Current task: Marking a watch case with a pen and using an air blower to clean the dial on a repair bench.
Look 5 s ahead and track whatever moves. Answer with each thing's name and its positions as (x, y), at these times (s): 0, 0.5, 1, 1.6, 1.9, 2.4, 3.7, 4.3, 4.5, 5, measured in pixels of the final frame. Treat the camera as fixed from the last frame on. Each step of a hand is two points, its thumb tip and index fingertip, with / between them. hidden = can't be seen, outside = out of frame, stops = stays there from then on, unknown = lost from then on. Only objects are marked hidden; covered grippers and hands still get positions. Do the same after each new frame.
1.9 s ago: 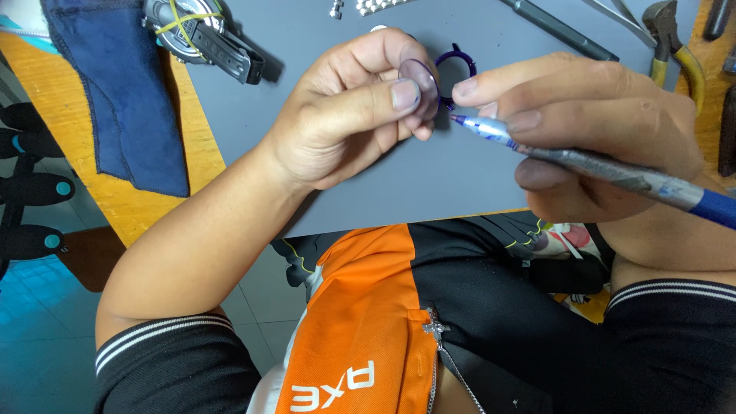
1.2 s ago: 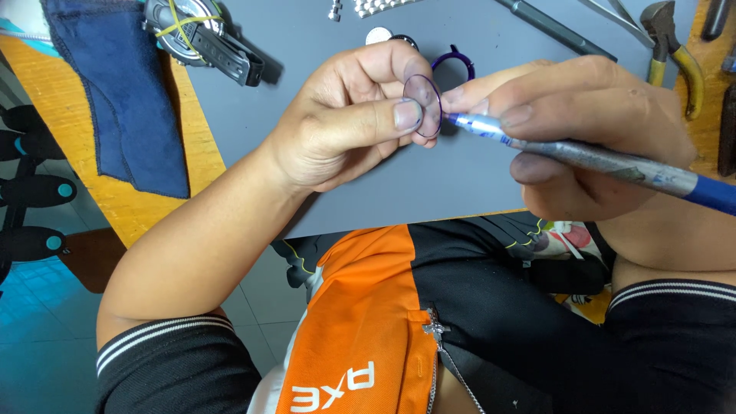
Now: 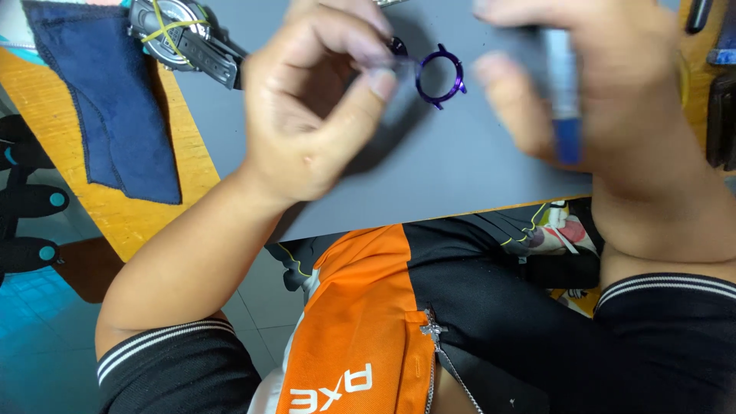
clear round watch crystal: (388, 64) (355, 38) (320, 10) (355, 31) (377, 41) (370, 25) (382, 10) stops
blue and silver marker pen: (561, 75) (459, 79) (461, 92) (464, 79) (542, 47) (576, 47) (558, 91) (532, 94) (667, 91) (636, 139)
silver watch case with purple ink: (439, 77) (429, 92) (430, 93) (444, 95) (481, 38) (485, 44) (456, 112) (443, 120) (435, 121) (432, 128)
left hand: (383, 71)/(374, 60) (317, 9)/(309, 16) (326, 16)/(313, 21) (351, 41)/(339, 35) (374, 51)/(369, 43) (359, 14)/(346, 23) (410, 129)/(430, 110) (408, 145)/(468, 96) (395, 143)/(468, 94) (385, 147)/(470, 105)
right hand: (481, 64)/(489, 23) (427, 130)/(427, 72) (438, 119)/(425, 83) (439, 124)/(432, 72) (464, 80)/(515, 21) (473, 79)/(519, 3) (449, 164)/(529, 106) (456, 179)/(513, 96) (622, 104)/(613, 44) (587, 150)/(571, 88)

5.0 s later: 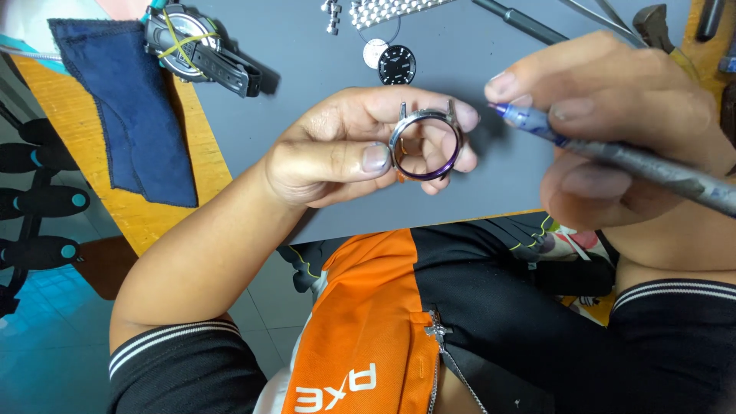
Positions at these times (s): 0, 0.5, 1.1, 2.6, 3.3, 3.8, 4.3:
blue and silver marker pen: (627, 159) (597, 196) (611, 142) (614, 111) (624, 109) (646, 68) (573, 3)
silver watch case with purple ink: (425, 145) (435, 139) (435, 128) (427, 101) (401, 101) (382, 106) (382, 95)
left hand: (380, 163)/(468, 118) (398, 170)/(471, 105) (405, 167)/(456, 91) (427, 146)/(421, 59) (363, 122)/(427, 69) (342, 120)/(422, 72) (344, 130)/(420, 46)
right hand: (579, 168)/(563, 107) (522, 189)/(529, 151) (580, 153)/(579, 113) (591, 119)/(577, 78) (606, 117)/(586, 74) outside/(625, 27) outside

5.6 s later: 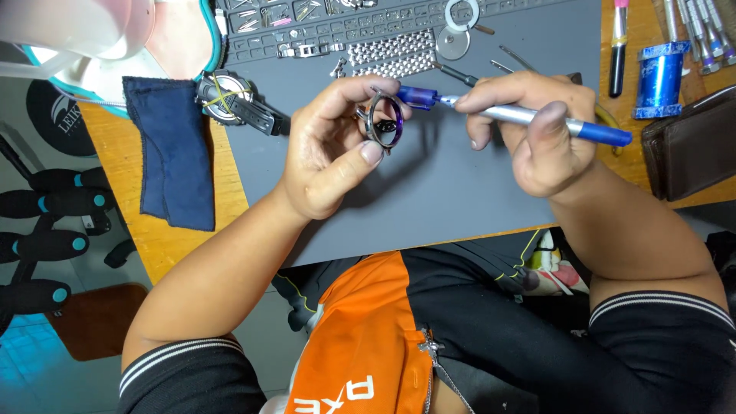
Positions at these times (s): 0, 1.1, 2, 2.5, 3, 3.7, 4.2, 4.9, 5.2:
clear round watch crystal: (367, 89) (367, 89) (367, 89) hidden hidden hidden (420, 89) (407, 113) (407, 121)
blue and silver marker pen: (538, 118) (498, 139) (463, 144) (452, 147) stops
silver watch case with purple ink: (385, 120) (397, 145) (299, 74) (289, 77) (295, 76) (346, 67) (401, 95) (405, 108) (404, 117)
blue pen cap: (416, 98) (428, 127) (442, 91) hidden hidden hidden hidden hidden hidden
left hand: (376, 147)/(391, 88) (390, 169)/(405, 113) (283, 91)/(305, 63) (264, 81)/(297, 76) (271, 78)/(300, 77) (331, 89)/(353, 53) (382, 116)/(393, 75) (389, 130)/(396, 81) (388, 133)/(398, 92)
right hand: (551, 109)/(464, 101) (484, 124)/(424, 115) (439, 131)/(445, 116) unknown

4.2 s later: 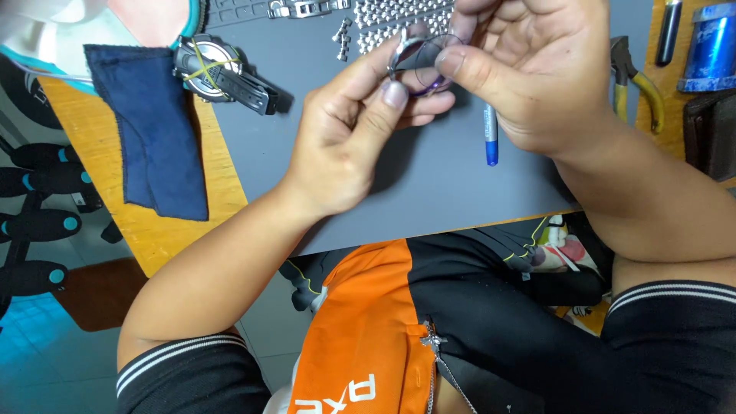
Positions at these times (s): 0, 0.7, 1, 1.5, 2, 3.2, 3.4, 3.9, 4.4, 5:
clear round watch crystal: (443, 58) (424, 87) (424, 97) hidden hidden hidden hidden hidden hidden hidden
silver watch case with purple ink: (420, 66) (425, 82) (423, 93) (427, 99) (428, 106) (412, 99) (418, 107) (422, 107) (411, 83) (420, 92)
left hand: (396, 92)/(410, 39) (404, 109)/(414, 47) (403, 113)/(416, 62) (403, 118)/(415, 72) (402, 121)/(419, 81) (401, 109)/(400, 65) (402, 105)/(410, 89) (406, 111)/(411, 91) (399, 109)/(383, 65) (401, 98)/(404, 83)
right hand: (438, 55)/(464, 12) (420, 89)/(440, 34) (417, 106)/(438, 45) (427, 100)/(440, 69) (427, 102)/(439, 85) (428, 100)/(439, 84) (428, 103)/(434, 89) (427, 100)/(436, 94) (415, 88)/(426, 66) (425, 91)/(435, 79)

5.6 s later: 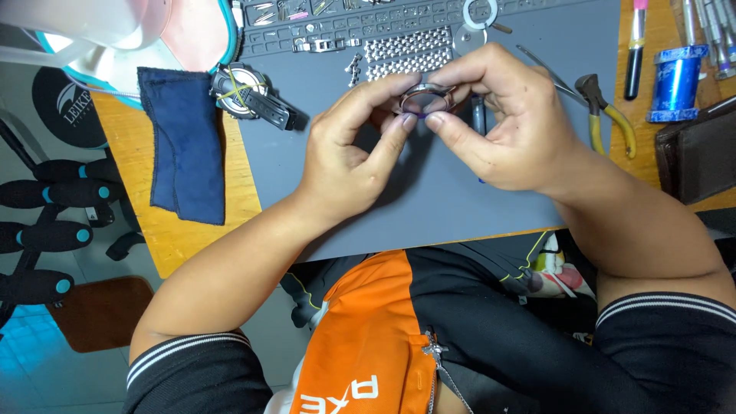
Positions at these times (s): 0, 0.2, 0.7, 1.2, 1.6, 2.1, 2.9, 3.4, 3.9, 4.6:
silver watch case with purple ink: (425, 100) (424, 108) (427, 105) (434, 133) (433, 120) stops
blue metal cylindrical tool: (676, 84) (676, 84) (676, 84) (676, 84) (660, 79) (632, 78) (433, 115) (438, 124) (442, 119) (442, 119)
left hand: (407, 117)/(410, 78) (410, 126)/(411, 90) (421, 131)/(413, 89) (406, 136)/(400, 102) (405, 135)/(408, 79) (393, 113)/(402, 71) (372, 104)/(382, 76) (375, 115)/(396, 74) (383, 120)/(409, 83) (380, 116)/(404, 77)
right hand: (430, 116)/(435, 78) (431, 117)/(431, 86) (443, 107)/(439, 100) (434, 131)/(428, 110) (625, 67)/(677, 52) (613, 92)/(650, 62) (415, 136)/(407, 100) (419, 142)/(413, 106) (424, 135)/(415, 100) (424, 136)/(416, 102)

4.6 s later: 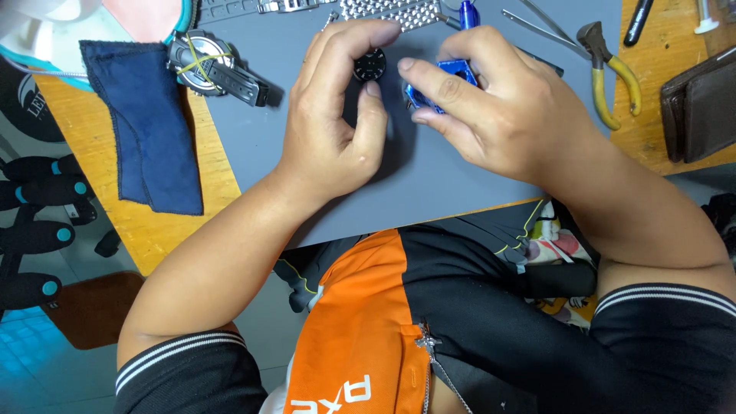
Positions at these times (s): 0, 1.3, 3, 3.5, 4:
blue metal cylindrical tool: (440, 86) (428, 87) (456, 85) (373, 7) (363, 7)
left hand: (364, 87)/(390, 33) (354, 78)/(370, 28) (418, 131)/(421, 34) (380, 57)/outside (365, 53)/outside
right hand: (418, 107)/(408, 66) (406, 103)/(393, 65) (421, 108)/(443, 55) unknown

